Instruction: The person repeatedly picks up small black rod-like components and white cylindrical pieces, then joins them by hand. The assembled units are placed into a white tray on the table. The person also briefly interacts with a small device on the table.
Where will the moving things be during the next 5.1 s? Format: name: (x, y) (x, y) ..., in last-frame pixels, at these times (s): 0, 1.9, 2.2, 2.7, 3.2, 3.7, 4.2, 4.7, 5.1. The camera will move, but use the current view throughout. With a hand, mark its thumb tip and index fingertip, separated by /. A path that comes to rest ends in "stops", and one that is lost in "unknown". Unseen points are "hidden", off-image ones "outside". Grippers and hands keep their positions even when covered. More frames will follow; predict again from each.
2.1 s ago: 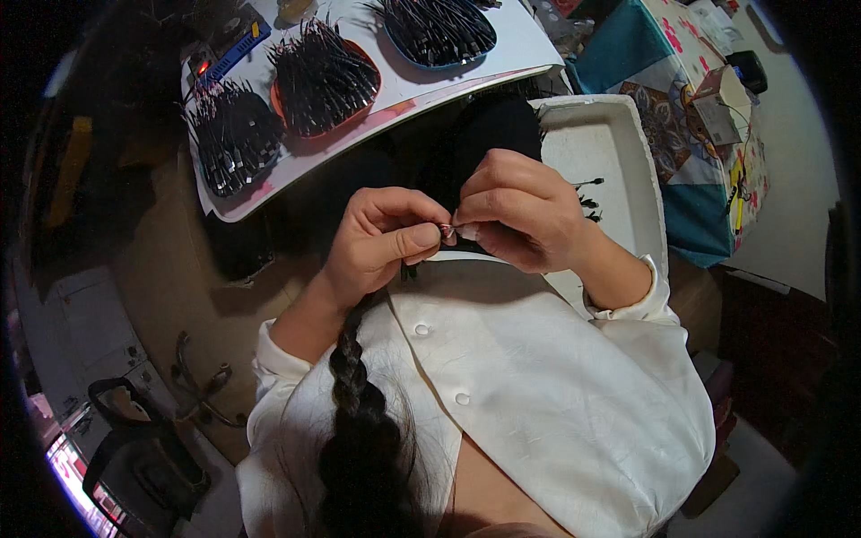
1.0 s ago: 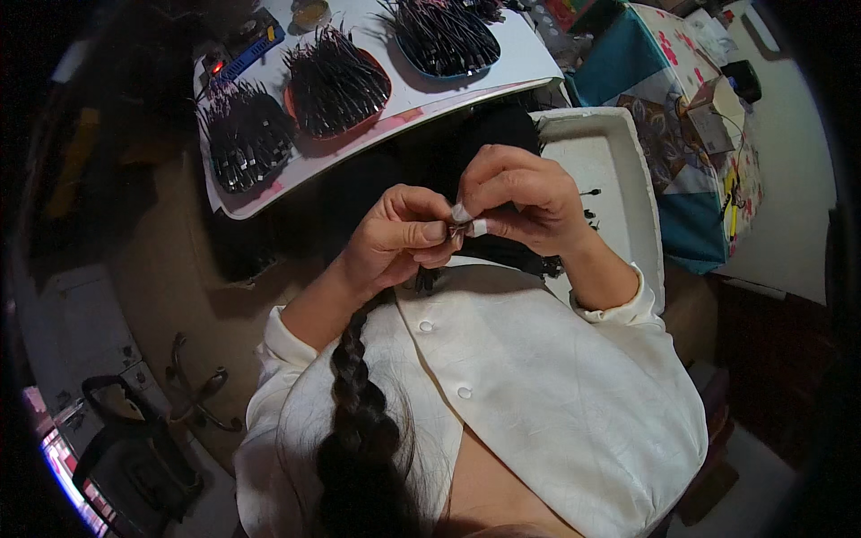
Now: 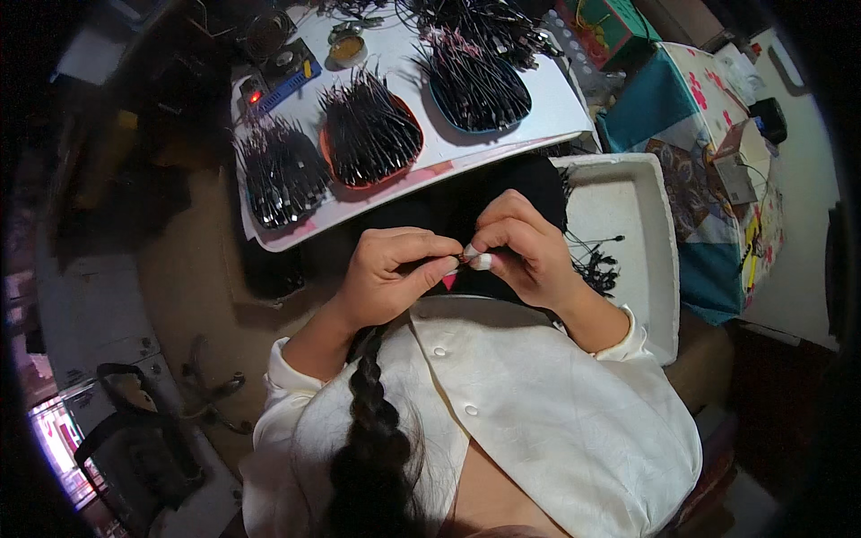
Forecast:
black multi-lead cable bundle: (459, 261) (263, 68) (270, 70) (273, 66) (385, 70) (605, 142) (755, 268) (581, 215) hidden
left hand: (451, 255)/(458, 243) (261, 69)/(259, 65) (266, 71)/(263, 67) (268, 71)/(267, 67) (271, 69)/(264, 67) (268, 51)/(326, 27) (515, 238)/(526, 216) (276, 190)/(273, 186) (282, 149)/(272, 152)
right hand: (477, 262)/(477, 242) (479, 223)/(474, 210) (481, 221)/(474, 211) (483, 223)/(475, 212) (484, 225)/(479, 212) (522, 222)/(502, 168) (729, 282)/(718, 264) (572, 211)/(582, 217) (469, 160)/(479, 158)

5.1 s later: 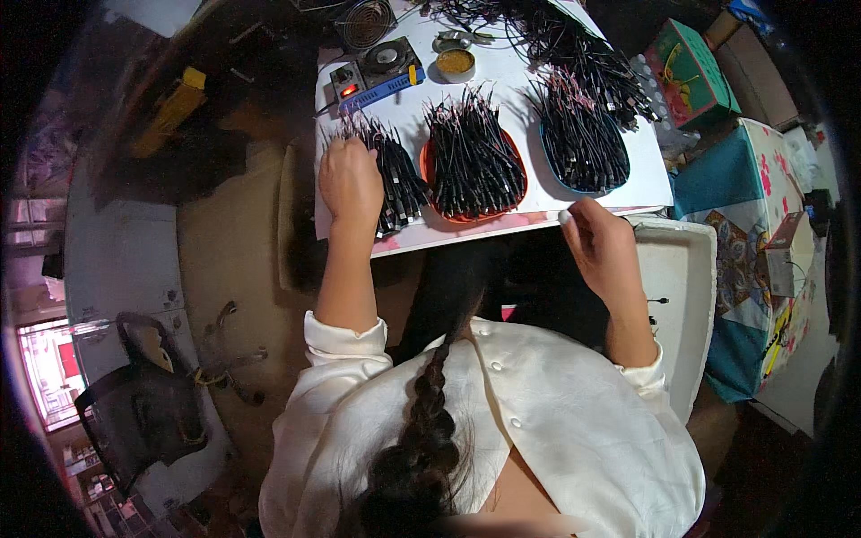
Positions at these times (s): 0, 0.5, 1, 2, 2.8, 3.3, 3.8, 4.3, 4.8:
bunch of short black cables: hidden hidden (449, 259) (535, 279) (522, 262) (524, 287) (534, 306) (545, 291) (519, 230)
left hand: (372, 153)/(360, 154) (353, 147)/(346, 142) (445, 206)/(464, 214) (532, 256)/(553, 247) (514, 261)/(527, 251) (510, 292)/(522, 274) (520, 312)/(535, 301) (536, 296)/(542, 283) (516, 232)/(525, 225)
right hand: (566, 219)/(575, 218) (511, 157)/(516, 150) (532, 210)/(539, 199) (543, 302)/(551, 288) (564, 259)/(560, 244) (551, 282)/(540, 270) (546, 298)/(540, 285) (547, 275)/(536, 263) (603, 141)/(607, 136)

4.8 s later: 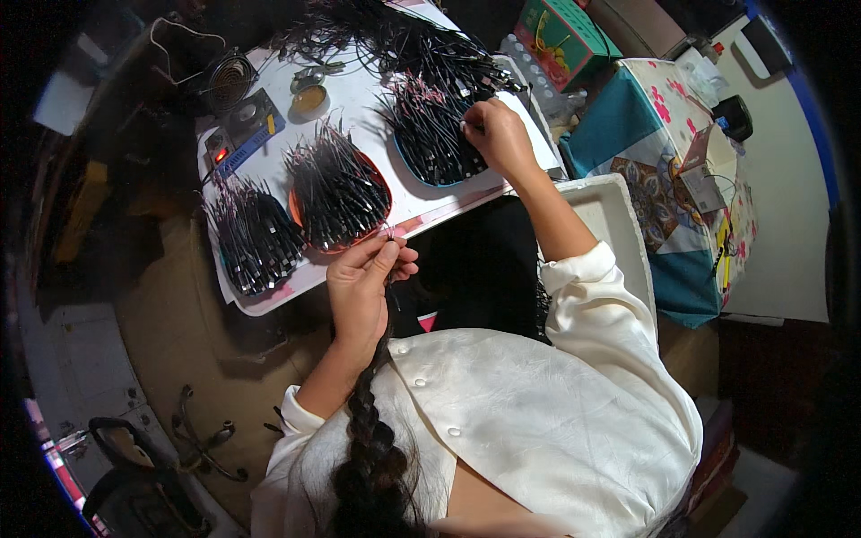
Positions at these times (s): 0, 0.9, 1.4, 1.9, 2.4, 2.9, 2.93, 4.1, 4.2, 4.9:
bunch of short black cables: (391, 242) (413, 256) (425, 263) (428, 273) (384, 236) (370, 248) (368, 249) (357, 259) (367, 235) (435, 370)
long black USB cable: hidden hidden hidden hidden (429, 56) (423, 34) (421, 33) outside outside (429, 273)
left hand: (388, 246)/(397, 235) (406, 261)/(412, 239) (418, 270)/(430, 253) (425, 279)/(436, 285) (386, 241)/(402, 245) (372, 251)/(389, 254) (370, 251)/(387, 254) (339, 220)/(360, 215) (341, 188)/(363, 181) (428, 376)/(434, 382)
right hand: (467, 128)/(471, 122) (445, 259)/(444, 246) (441, 266)/(444, 257) (437, 246)/(424, 247) (428, 60)/(441, 51) (416, 34)/(434, 26) (415, 34)/(433, 25) outside outside (461, 277)/(441, 262)

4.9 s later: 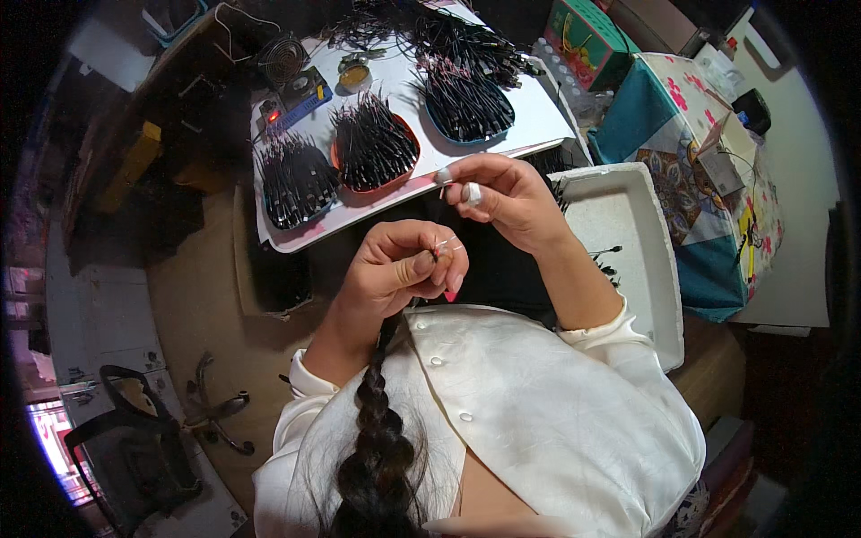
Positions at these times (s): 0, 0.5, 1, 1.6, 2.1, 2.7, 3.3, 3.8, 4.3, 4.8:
bunch of short black cables: (437, 254) (445, 197) (452, 198) (463, 219) (471, 222) (474, 230) (467, 223) stops
long black USB cable: (443, 188) (453, 197) (457, 198) hidden hidden hidden hidden hidden hidden hidden
left hand: (428, 252)/(436, 274) (440, 202)/(436, 192) (446, 203)/(460, 207) (453, 220)/(467, 231) (460, 225)/(473, 236) (467, 234)/(478, 238) (460, 222)/(472, 225) stops
right hand: (470, 190)/(454, 181) (459, 206)/(473, 198) (469, 203)/(471, 193) (476, 203)/(469, 202) (482, 200)/(466, 204) (484, 204)/(472, 211) (480, 208)/(468, 205) (485, 208)/(474, 208) (482, 213)/(472, 213) (483, 206)/(472, 207)

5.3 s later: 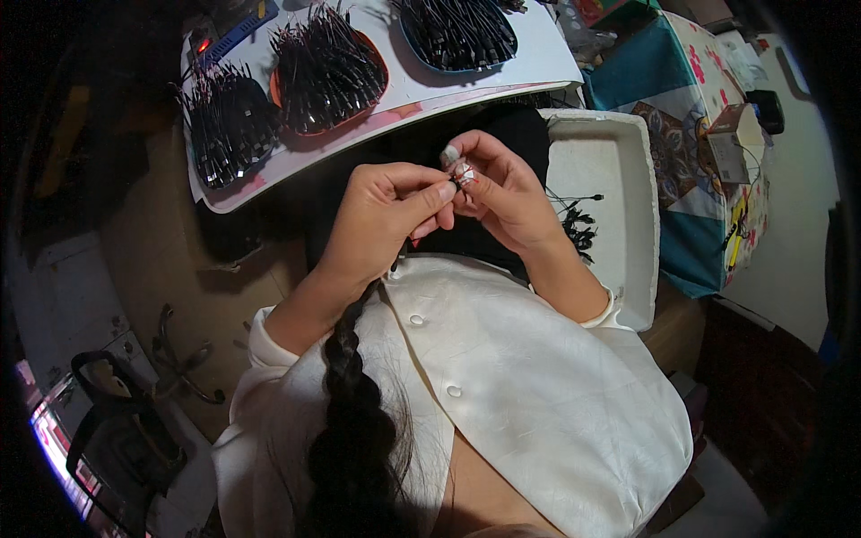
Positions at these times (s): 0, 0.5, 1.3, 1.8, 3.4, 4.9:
bunch of short black cables: (455, 183) (453, 203) (456, 216) (474, 229) (413, 207) (421, 218)
left hand: (448, 188)/(460, 189) (447, 214)/(455, 217) (438, 226)/(443, 220) (461, 237)/(465, 225) (386, 202)/(411, 193) (402, 216)/(424, 210)
right hand: (470, 160)/(459, 159) (460, 190)/(471, 195) (474, 217)/(475, 214) (493, 235)/(501, 221) (446, 205)/(437, 182) (443, 213)/(445, 199)

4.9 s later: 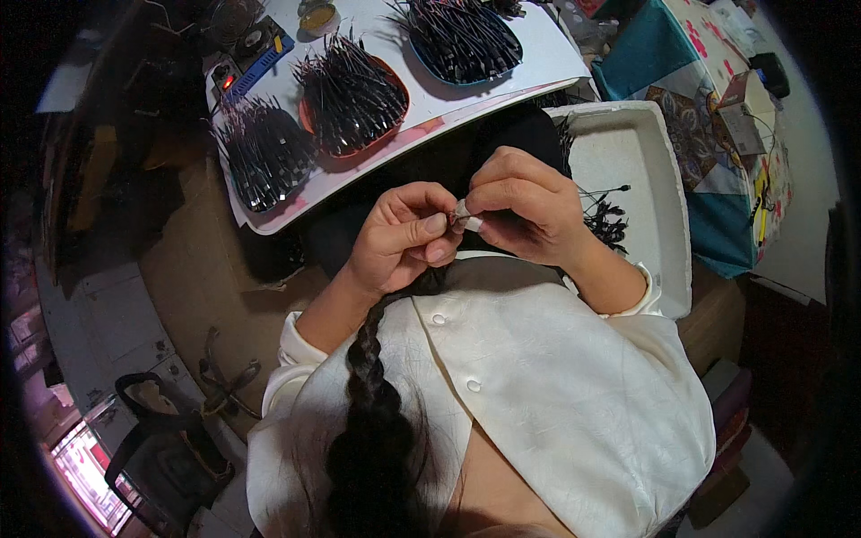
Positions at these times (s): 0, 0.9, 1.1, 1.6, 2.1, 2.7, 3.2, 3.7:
bunch of short black cables: (452, 222) (437, 193) (329, 52) (290, 130) (287, 137) (304, 179) (309, 183) (312, 176)
left hand: (435, 222)/(454, 214) (428, 197)/(437, 181) (314, 66)/(316, 55) (308, 22)/(309, 16) (308, 23)/(308, 20) (235, 55)/(233, 55) (238, 55)/(235, 52) (235, 45)/(233, 43)
right hand: (472, 216)/(472, 202) (462, 211)/(452, 171) (478, 147)/(463, 106) (490, 175)/(479, 155) (492, 178)/(480, 158) (487, 177)/(476, 159) (489, 179)/(477, 160) (494, 178)/(482, 163)

